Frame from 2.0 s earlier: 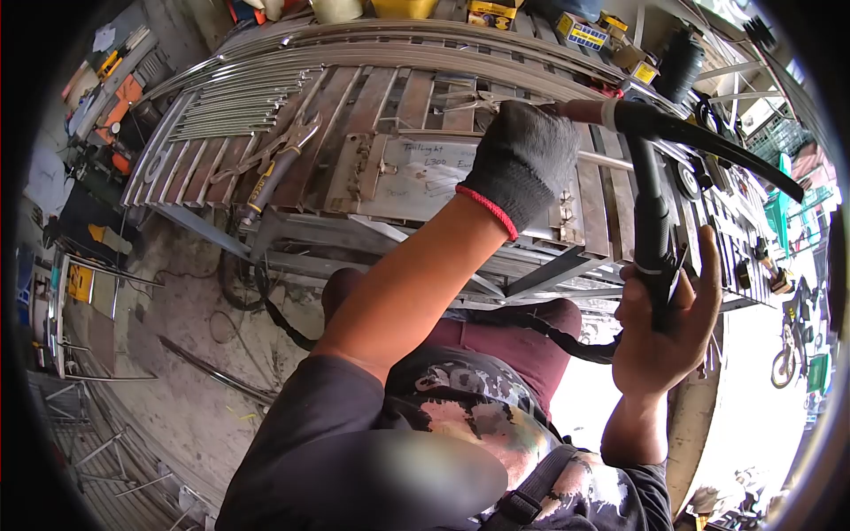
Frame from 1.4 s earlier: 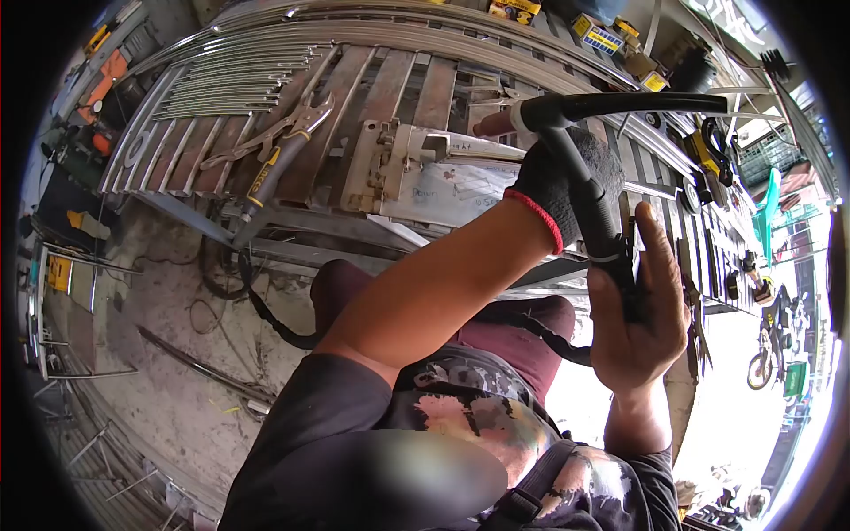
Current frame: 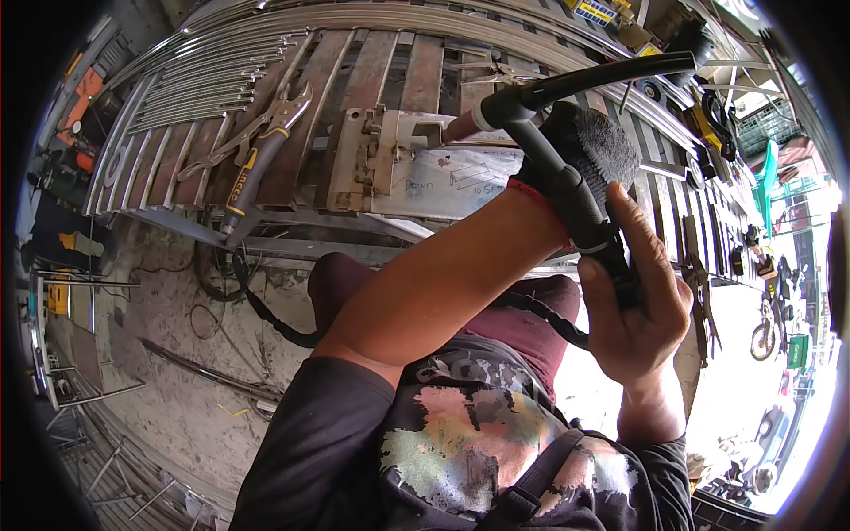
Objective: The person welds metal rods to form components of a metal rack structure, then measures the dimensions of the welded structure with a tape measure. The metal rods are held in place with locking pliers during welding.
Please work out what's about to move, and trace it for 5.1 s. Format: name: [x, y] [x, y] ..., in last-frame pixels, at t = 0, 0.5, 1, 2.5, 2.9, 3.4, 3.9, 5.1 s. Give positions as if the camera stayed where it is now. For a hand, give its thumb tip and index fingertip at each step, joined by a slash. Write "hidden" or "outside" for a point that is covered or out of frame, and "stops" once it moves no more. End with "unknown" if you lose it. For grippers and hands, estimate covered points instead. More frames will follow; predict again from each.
black TIG welding torch: [567, 190] [571, 191] [568, 190] [572, 191] [627, 186] [654, 185] [748, 220] [644, 160]
welded metal rod rack: [531, 146] [532, 147] [531, 149] [530, 148] [516, 139] [502, 115] [587, 114] outside
left hand: [613, 184]/[599, 164] [603, 184]/[589, 168] [602, 186]/[589, 169] [602, 189]/[590, 166] [600, 159]/[589, 149] [591, 118]/[588, 113] [603, 110]/[579, 88] unknown
right hand: [595, 262]/[617, 195] [597, 264]/[625, 196] [594, 262]/[614, 195] [595, 262]/[614, 197] [625, 256]/[706, 203] [654, 260]/[716, 218] [739, 264]/[767, 258] [678, 198]/[683, 184]

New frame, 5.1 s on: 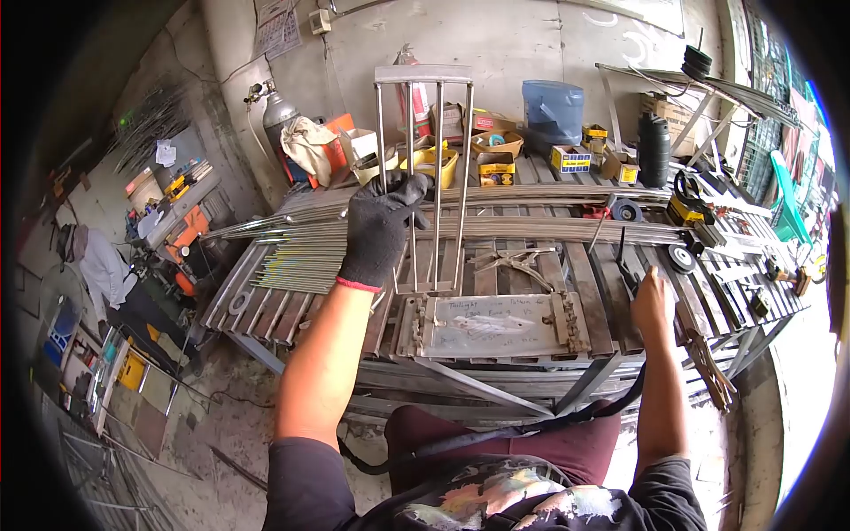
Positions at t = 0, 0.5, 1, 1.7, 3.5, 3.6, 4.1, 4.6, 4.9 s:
black TIG welding torch: [630, 276] [628, 275] [638, 295] stops
welded metal rod rack: [422, 183] [418, 157] [436, 161] [566, 270] [495, 292] [500, 290] [521, 315] [501, 325] [501, 320]
tape measure with yellow blade: [760, 304] [760, 304] [760, 304] [760, 304] [760, 304] [760, 304] [760, 304] [758, 301] [744, 320]
left hand: [420, 178]/[425, 185] [402, 149]/[411, 142] [399, 137]/[427, 124] [586, 307]/[578, 265] [538, 332]/[530, 306] [544, 332]/[533, 306] [561, 337]/[556, 310] [526, 331]/[537, 308] [538, 339]/[529, 324]
right hand: [648, 292]/[650, 278] [634, 250]/[643, 223] [653, 199]/[660, 180] [659, 362]/[661, 349] [750, 397]/[756, 381] [711, 442]/[716, 427] [660, 434]/[652, 412] [747, 293]/[753, 274] [735, 286]/[743, 267]

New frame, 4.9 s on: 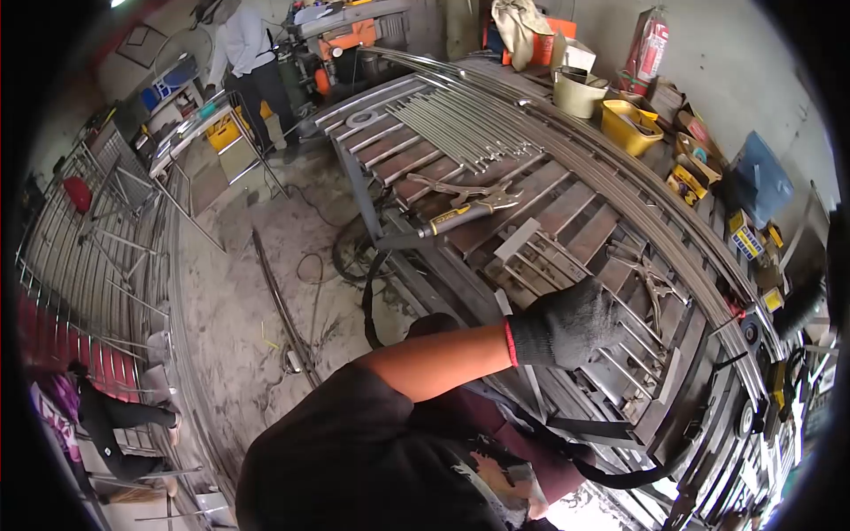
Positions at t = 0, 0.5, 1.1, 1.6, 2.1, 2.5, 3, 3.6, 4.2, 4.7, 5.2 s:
welded metal rod rack: [584, 305] [594, 306] [602, 313] [602, 313] [602, 313] [601, 304] [610, 310] [605, 310] [605, 307] [607, 308] [611, 301]
tape measure with yellow blade: [719, 526] [658, 528] [413, 445] [435, 470] outside outside [664, 498] [650, 455] [654, 420] [706, 438] [709, 529]
left hand: [598, 356]/[604, 334] [609, 368]/[631, 315] [473, 453]/[489, 446] [457, 482]/[476, 458] [553, 313]/[567, 287] [596, 357]/[643, 292] [608, 363]/[664, 304] [625, 338]/[661, 297] [627, 333]/[655, 294] [626, 325]/[659, 301] [616, 329]/[669, 300]

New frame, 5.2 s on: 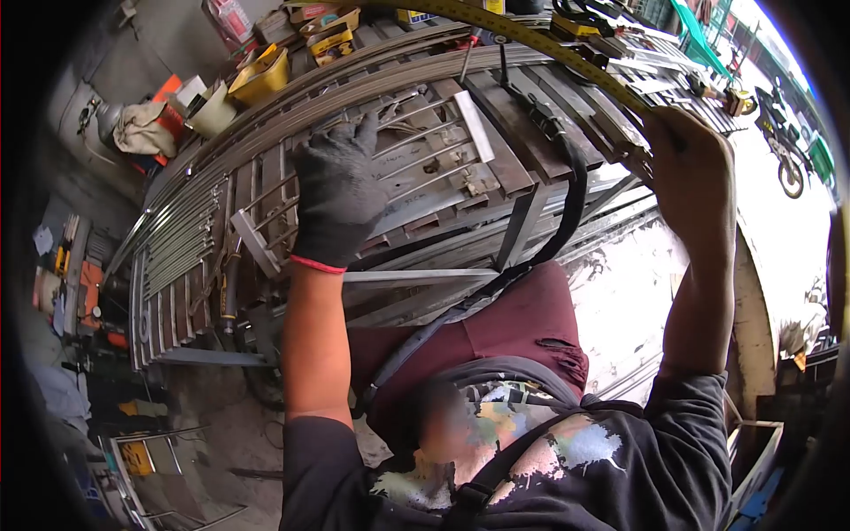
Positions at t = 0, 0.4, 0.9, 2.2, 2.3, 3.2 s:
welded metal rod rack: [365, 173] [366, 150] [374, 163] [313, 69] [294, 59] outside
tape measure with yellow blade: [660, 125] [683, 143] [589, 151] [657, 121] [669, 120] [752, 167]
left hand: [378, 179]/[371, 112] [385, 156]/[386, 84] [392, 151]/[386, 114] [312, 59]/[305, 50] [289, 43]/[281, 36] [258, 3]/[217, 19]
right hand: [656, 121]/[654, 121] [681, 135]/[678, 134] [586, 150]/[585, 149] [649, 112]/[646, 110] [660, 114]/[655, 107] [756, 163]/[746, 155]

